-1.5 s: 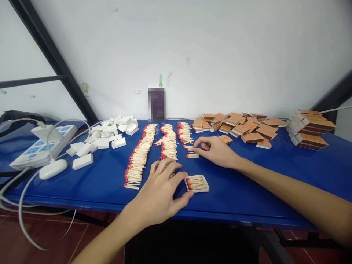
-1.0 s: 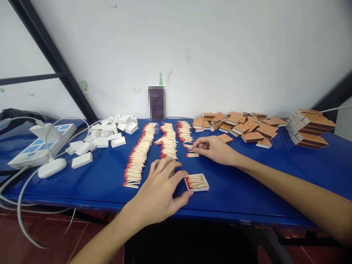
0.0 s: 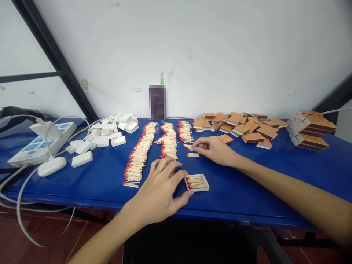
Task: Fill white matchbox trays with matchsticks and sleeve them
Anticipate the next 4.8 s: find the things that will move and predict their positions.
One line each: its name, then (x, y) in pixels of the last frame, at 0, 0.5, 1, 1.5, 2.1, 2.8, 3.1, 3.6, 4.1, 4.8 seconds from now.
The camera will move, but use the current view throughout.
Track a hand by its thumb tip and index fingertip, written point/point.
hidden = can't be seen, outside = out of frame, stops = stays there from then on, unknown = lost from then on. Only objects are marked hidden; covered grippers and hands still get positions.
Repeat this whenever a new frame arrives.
right hand: (193, 148)/(193, 151) (193, 148)/(191, 151) (189, 148)/(188, 151) (188, 148)/(187, 150) (190, 149)/(188, 152) (191, 150)/(190, 152) (198, 148)/(194, 150) (201, 153)/(198, 150) stops

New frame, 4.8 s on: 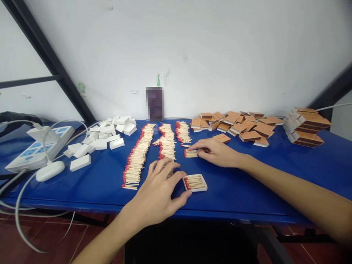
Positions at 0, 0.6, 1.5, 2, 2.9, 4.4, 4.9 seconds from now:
right hand: (199, 151)/(188, 152) (198, 152)/(187, 153) (199, 153)/(186, 155) (199, 153)/(187, 155) (187, 155)/(189, 155) stops

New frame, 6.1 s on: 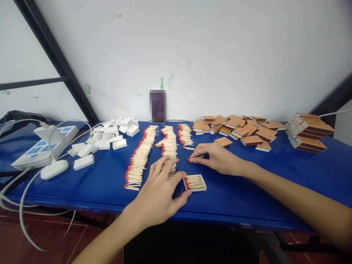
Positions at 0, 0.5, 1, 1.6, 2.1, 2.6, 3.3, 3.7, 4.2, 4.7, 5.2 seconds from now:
bunch of red-tipped matchsticks: (194, 159) (194, 159) (195, 158) (194, 158) (195, 157) (193, 179) (193, 181) stops
right hand: (191, 160)/(188, 161) (192, 160)/(188, 161) (193, 160)/(189, 162) (195, 160)/(190, 162) (195, 159)/(189, 160) (193, 182)/(189, 183) (193, 186)/(192, 188) (195, 189)/(192, 190) (195, 189)/(193, 191) (195, 183)/(192, 187) (196, 185)/(194, 188)

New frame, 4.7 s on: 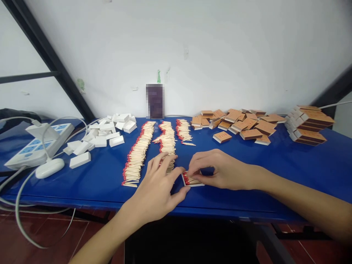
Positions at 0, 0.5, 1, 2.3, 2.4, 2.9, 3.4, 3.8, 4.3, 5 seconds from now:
right hand: (193, 178)/(190, 182) (195, 180)/(193, 184) (194, 179)/(198, 181) (197, 175)/(194, 181) (198, 173)/(196, 178) (194, 177)/(193, 179) (195, 177)/(194, 180) (195, 181)/(192, 185) (196, 143)/(194, 144) (197, 146)/(197, 148)

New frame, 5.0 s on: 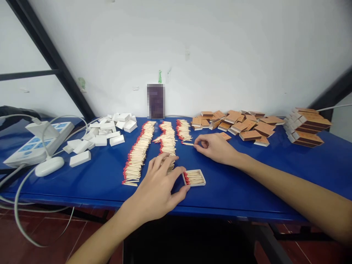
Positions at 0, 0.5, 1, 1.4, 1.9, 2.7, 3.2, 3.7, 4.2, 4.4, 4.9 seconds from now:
right hand: (197, 146)/(196, 149) (194, 147)/(195, 150) (194, 147)/(190, 148) (194, 146)/(191, 147) (191, 145)/(190, 147) (192, 146)/(188, 146) (192, 147)/(189, 147) (187, 138)/(190, 140) (189, 140)/(191, 143) stops

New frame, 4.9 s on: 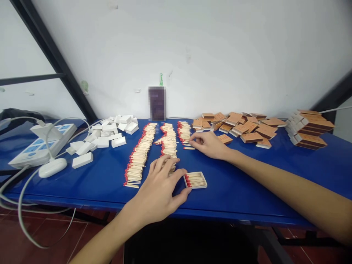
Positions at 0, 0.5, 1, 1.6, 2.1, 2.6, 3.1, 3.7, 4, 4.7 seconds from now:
small bunch of red-tipped matchsticks: (189, 147) (189, 147) (189, 147) (189, 147) (189, 147) (189, 148) (189, 148) (190, 148) (190, 149) (193, 155)
right hand: (190, 142)/(191, 145) (190, 143)/(190, 146) (191, 142)/(189, 146) (192, 143)/(190, 146) (191, 144)/(186, 146) (188, 143)/(187, 145) (188, 144)/(188, 147) (188, 148)/(188, 149) (188, 150)/(188, 151) (195, 154)/(197, 158)

